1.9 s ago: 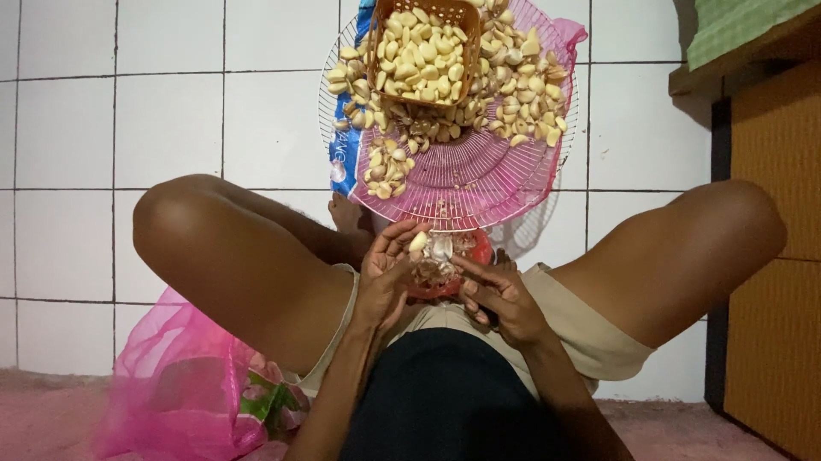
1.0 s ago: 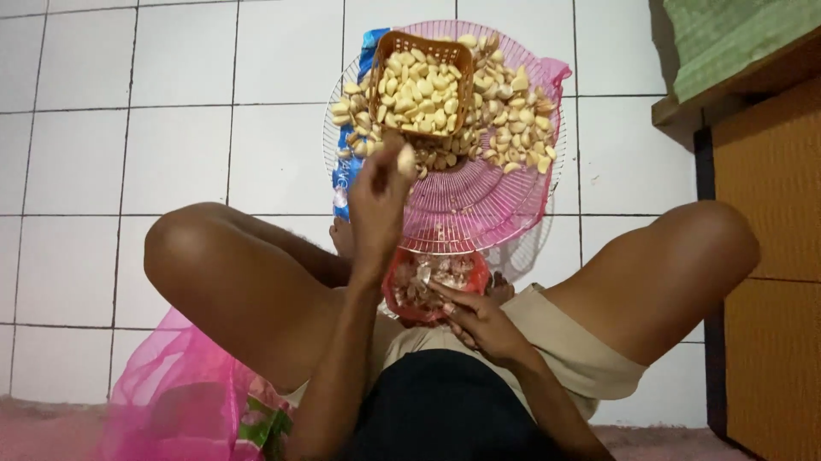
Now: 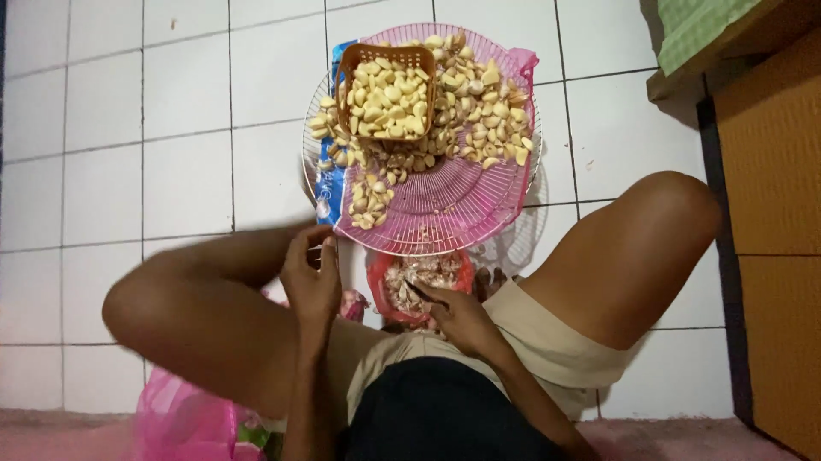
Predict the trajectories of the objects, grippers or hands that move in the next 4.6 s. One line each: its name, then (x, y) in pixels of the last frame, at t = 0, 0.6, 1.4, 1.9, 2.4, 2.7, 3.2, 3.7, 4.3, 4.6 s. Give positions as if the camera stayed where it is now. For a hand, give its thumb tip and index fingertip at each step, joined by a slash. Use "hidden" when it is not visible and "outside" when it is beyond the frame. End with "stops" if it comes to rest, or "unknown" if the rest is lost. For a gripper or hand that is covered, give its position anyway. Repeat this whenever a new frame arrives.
garlic clove: hidden hidden hidden hidden (388, 269) (401, 278) (402, 282) (405, 287) stops
left hand: (327, 239)/(329, 226) (335, 218)/(339, 214) (357, 208)/(360, 199) (357, 205)/(360, 197) (381, 275)/(391, 261) (397, 286)/(400, 274) (398, 286)/(400, 279) (398, 284)/(403, 287) (398, 288)/(406, 280) (406, 293)/(407, 284)
right hand: (431, 306)/(417, 284) (426, 302)/(408, 280) (417, 302)/(401, 281) (421, 302)/(405, 281) (422, 297)/(413, 271) (416, 312)/(405, 280) (410, 311)/(400, 282) (425, 299)/(416, 270) (422, 302)/(412, 277) (425, 301)/(415, 278)

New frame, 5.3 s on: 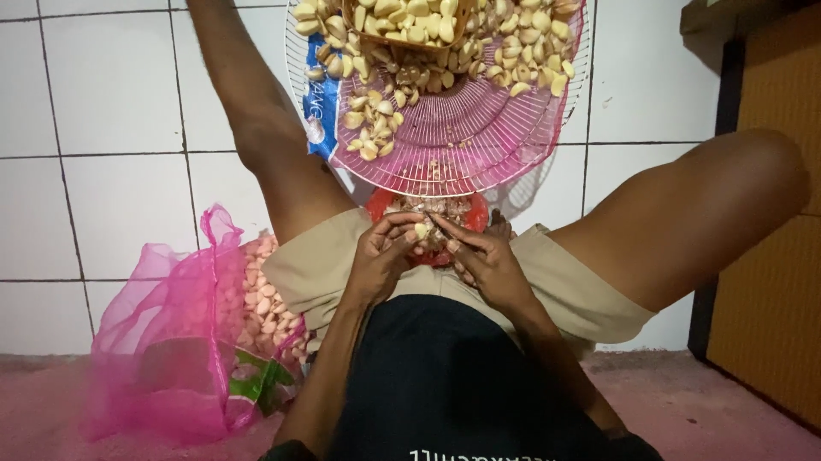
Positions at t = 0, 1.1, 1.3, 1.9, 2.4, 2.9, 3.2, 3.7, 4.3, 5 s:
garlic clove: (421, 230) (402, 209) (399, 71) hidden hidden hidden hidden hidden hidden hidden
garlic clove: hidden hidden hidden hidden (384, 124) (421, 213) (427, 217) stops
left hand: (417, 232)/(419, 216) (394, 212)/(400, 190) (396, 82)/(373, 51) (372, 134)/(372, 119) (384, 137)/(378, 124) (428, 227)/(419, 211) (429, 230)/(422, 217) (425, 228)/(413, 219) (428, 233)/(417, 204) (410, 221)/(416, 205)

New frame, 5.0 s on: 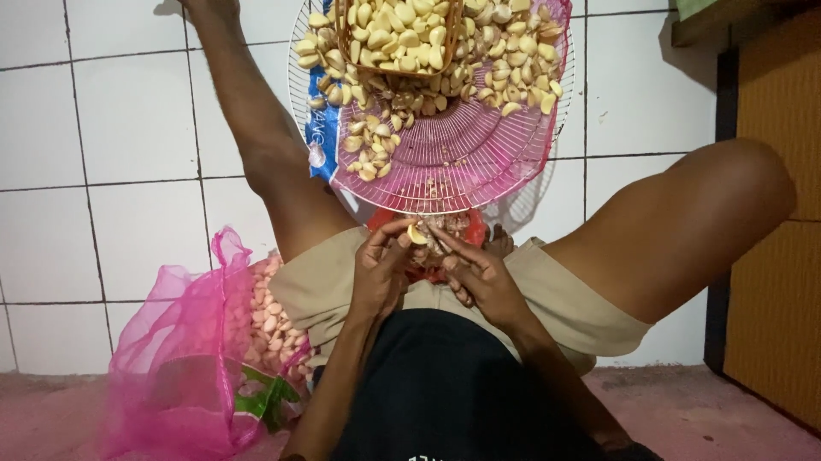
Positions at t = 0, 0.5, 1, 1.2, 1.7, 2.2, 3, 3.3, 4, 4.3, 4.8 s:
small dark knife: (441, 243) (436, 252) (437, 248) (440, 243) (453, 241) (439, 247) (429, 254) stops
garlic clove: hidden hidden hidden hidden hidden hidden hidden (387, 138) (417, 233) (419, 237) (416, 244)
left hand: (405, 235)/(410, 221) (407, 236)/(409, 222) (414, 242)/(410, 222) (413, 243)/(408, 221) (408, 240)/(405, 220) (370, 95)/(358, 67) (383, 137)/(385, 126) (382, 146)/(383, 136) (413, 235)/(417, 219) (416, 238)/(424, 225) (417, 248)/(420, 236)
right hand: (449, 263)/(439, 228) (442, 267)/(428, 235) (446, 263)/(431, 234) (449, 257)/(435, 227) (458, 253)/(448, 222) (443, 257)/(427, 223) (439, 268)/(427, 226) (437, 265)/(421, 231) (437, 269)/(433, 225) (436, 272)/(429, 230) (440, 268)/(427, 231)

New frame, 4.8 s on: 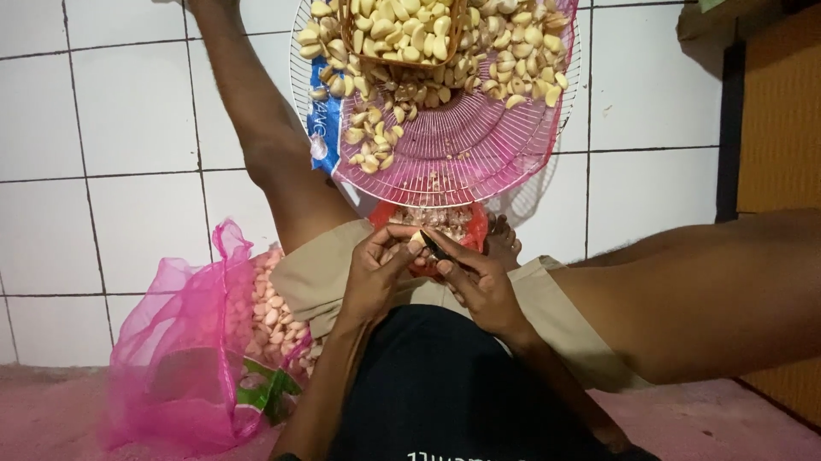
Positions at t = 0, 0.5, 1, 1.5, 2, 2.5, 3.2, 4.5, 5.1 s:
small dark knife: (435, 248) (442, 232) (449, 235) (439, 241) (436, 252) (435, 249) (432, 248) stops
garlic clove: (417, 239) (426, 234) (432, 241) (417, 233) (418, 235) (419, 236) (415, 234) (376, 53) hidden
left hand: (418, 244)/(421, 232) (421, 238)/(427, 226) (430, 253)/(431, 228) (411, 242)/(410, 219) (412, 244)/(408, 222) (415, 244)/(409, 224) (415, 244)/(407, 225) (367, 80)/(346, 49) (395, 152)/(391, 133)
right hand: (440, 264)/(428, 227) (450, 252)/(439, 222) (454, 249)/(448, 216) (446, 261)/(437, 227) (437, 271)/(427, 228) (444, 264)/(430, 232) (440, 266)/(427, 234) (436, 263)/(425, 227) (437, 259)/(426, 224)

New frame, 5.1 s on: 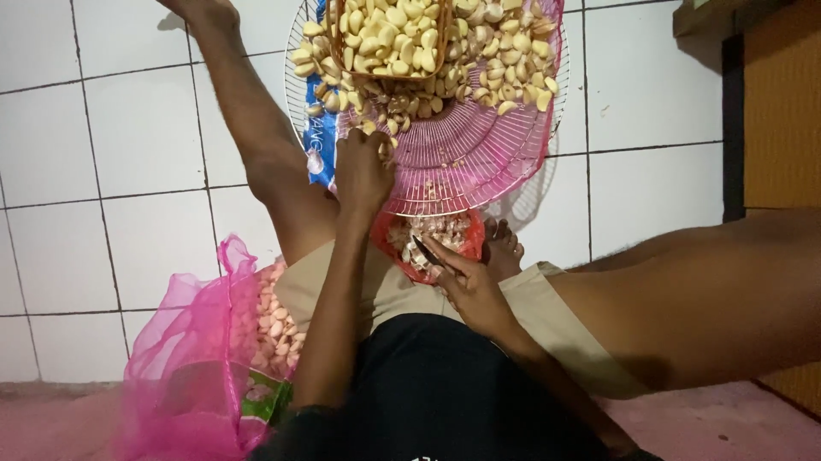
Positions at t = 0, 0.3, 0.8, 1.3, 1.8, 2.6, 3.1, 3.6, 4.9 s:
small dark knife: (427, 251) (431, 248) (437, 249) (431, 252) (435, 247) (430, 256) (435, 253) (446, 246) (434, 251)
garlic clove: hidden hidden (411, 229) (415, 243) (417, 253) (407, 240) (409, 240) (405, 239) hidden
left hand: (391, 164)/(386, 145) (380, 139)/(378, 132) (405, 228)/(412, 216) (410, 243)/(417, 230) (413, 244)/(421, 235) (408, 248)/(398, 224) (401, 245)/(398, 224) (401, 243)/(394, 221) (355, 135)/(356, 124)
right hand: (432, 269)/(420, 234) (439, 270)/(424, 232) (443, 268)/(436, 229) (440, 271)/(429, 239) (449, 259)/(441, 226) (430, 281)/(420, 234) (442, 270)/(428, 235) (449, 260)/(440, 227) (441, 267)/(426, 234)

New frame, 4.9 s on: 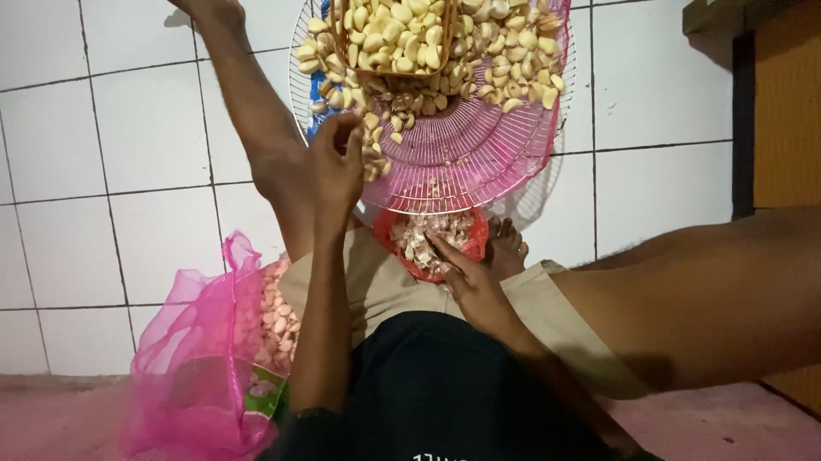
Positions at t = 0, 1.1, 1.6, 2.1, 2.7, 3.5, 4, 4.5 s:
small dark knife: (437, 248) (432, 250) (427, 264) (434, 254) (436, 246) (435, 254) stops
garlic clove: hidden (409, 236) (409, 253) (418, 258) (424, 258) (420, 247) (410, 239) hidden
left hand: (359, 131)/(361, 120) (406, 238)/(412, 219) (409, 253)/(416, 244) (419, 257)/(425, 247) (427, 272)/(425, 241) (416, 254)/(412, 234) (412, 243)/(411, 223) (361, 95)/(346, 65)
right hand: (444, 265)/(430, 232) (440, 267)/(430, 226) (436, 280)/(424, 245) (440, 270)/(428, 238) (453, 262)/(442, 231) (443, 270)/(430, 236) (443, 271)/(429, 240) (437, 269)/(426, 234)

